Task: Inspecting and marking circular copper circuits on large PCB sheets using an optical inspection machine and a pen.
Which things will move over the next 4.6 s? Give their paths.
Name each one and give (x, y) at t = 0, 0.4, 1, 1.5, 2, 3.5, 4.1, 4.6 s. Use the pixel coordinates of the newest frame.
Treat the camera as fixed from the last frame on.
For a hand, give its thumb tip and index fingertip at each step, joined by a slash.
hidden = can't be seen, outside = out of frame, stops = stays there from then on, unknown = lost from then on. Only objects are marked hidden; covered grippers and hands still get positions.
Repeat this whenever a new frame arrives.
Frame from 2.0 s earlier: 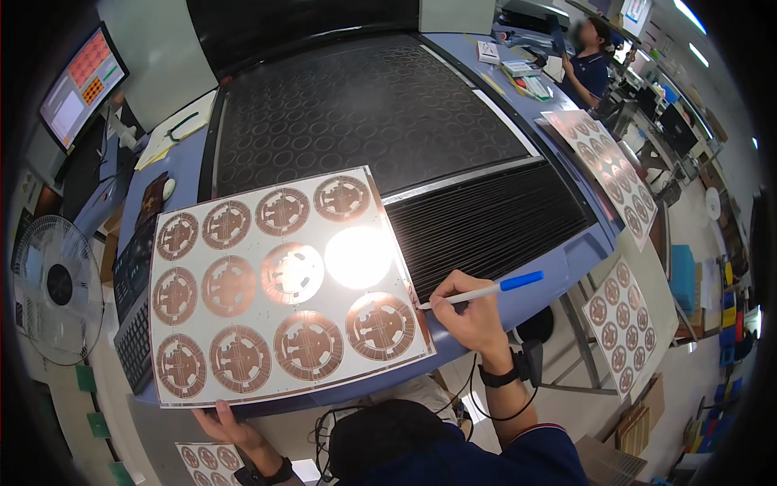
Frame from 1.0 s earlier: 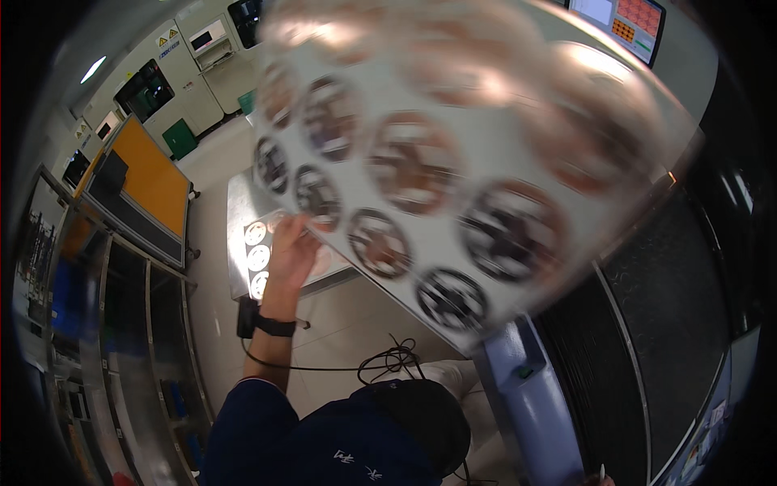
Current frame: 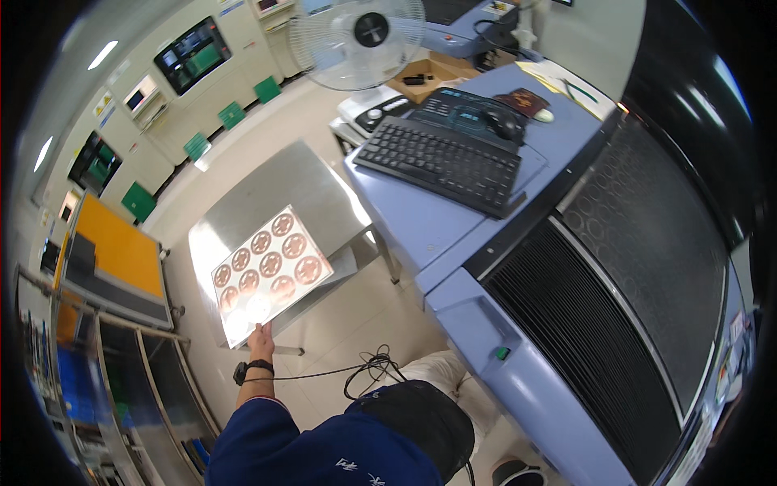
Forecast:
PCB sheet with copper circles: outside outside hidden hidden (688, 311) (650, 258) stops
white pen with blue cap: hidden outside outside hidden (684, 413) (640, 374) (639, 368) (639, 360)
left hand: (257, 322)/(255, 317) (291, 289)/(298, 289) (359, 239)/(360, 232) (362, 189)/(373, 182) (436, 213)/(439, 218) (573, 273)/(578, 241) (517, 225)/(512, 188) (490, 205)/(486, 189)

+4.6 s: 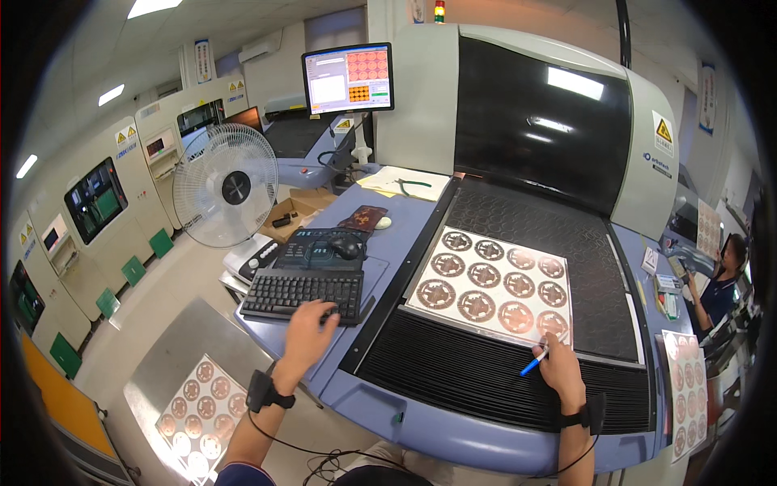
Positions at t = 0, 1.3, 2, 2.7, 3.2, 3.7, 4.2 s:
PCB sheet with copper circles: (500, 281) (472, 283) (484, 267) (488, 270) stops
white pen with blue cap: (535, 360) (431, 211) (348, 255) stops
left hand: (336, 316)/(330, 305) (464, 350)/(460, 316) (470, 356)/(468, 325) (474, 359)/(471, 331) (475, 362)/(472, 337) (473, 360)/(470, 336) (478, 361)/(474, 328)
right hand: (537, 349)/(547, 344) (417, 207)/(422, 199) (340, 259)/(342, 242) (341, 262)/(340, 248) (342, 259)/(343, 245) (341, 259)/(341, 246) (354, 241)/(358, 230)

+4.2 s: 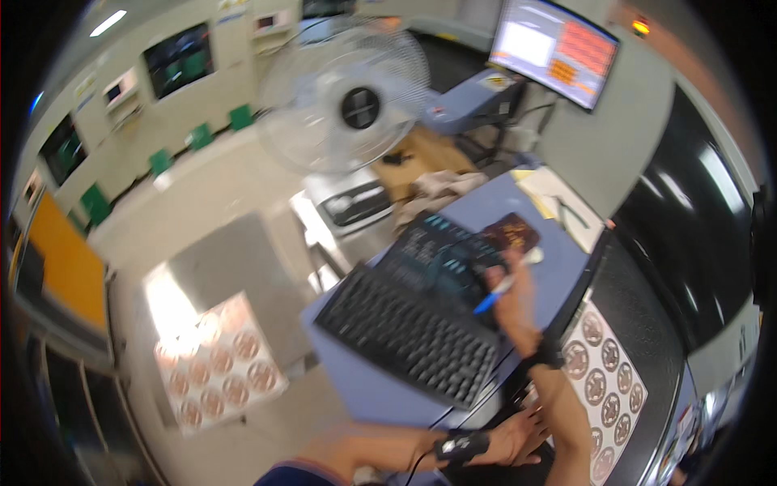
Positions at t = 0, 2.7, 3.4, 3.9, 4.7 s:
white pen with blue cap: (498, 290) outside hidden hidden outside
left hand: (538, 464)/(555, 428) (284, 219)/(287, 218) (497, 411)/(520, 379) (567, 439)/(574, 429) (562, 385)/(580, 391)
right hand: (508, 275)/(517, 260) outside unknown

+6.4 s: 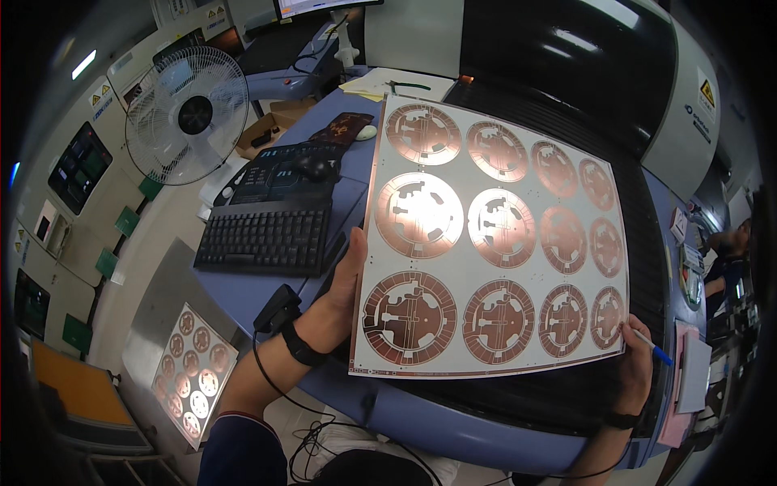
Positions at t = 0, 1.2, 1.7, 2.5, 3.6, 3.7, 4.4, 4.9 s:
PCB sheet with copper circles: hidden hidden hidden hidden (539, 254) (495, 305) (118, 358) (133, 363)
PCB sheet with copper circles: (500, 231) (524, 197) (516, 216) (507, 246) (634, 185) (630, 177) (519, 201) (518, 219)
white pen with blue cap: (649, 345) (649, 368) (648, 357) (658, 342) (670, 350) (668, 337) (526, 274) (511, 305)
left hand: (348, 221)/(418, 223) (296, 249)/(343, 230) (328, 257)/(360, 251) (338, 207)/(403, 210) (443, 263)/(457, 245) (380, 333)/(423, 283) (152, 457)/(147, 445) (151, 477)/(143, 464)
right hand: (626, 326)/(615, 317) (619, 361)/(613, 355) (623, 338)/(619, 329) (633, 332)/(620, 310) (664, 308)/(659, 291) (663, 304)/(659, 287) (538, 271)/(546, 251) (497, 298)/(508, 277)

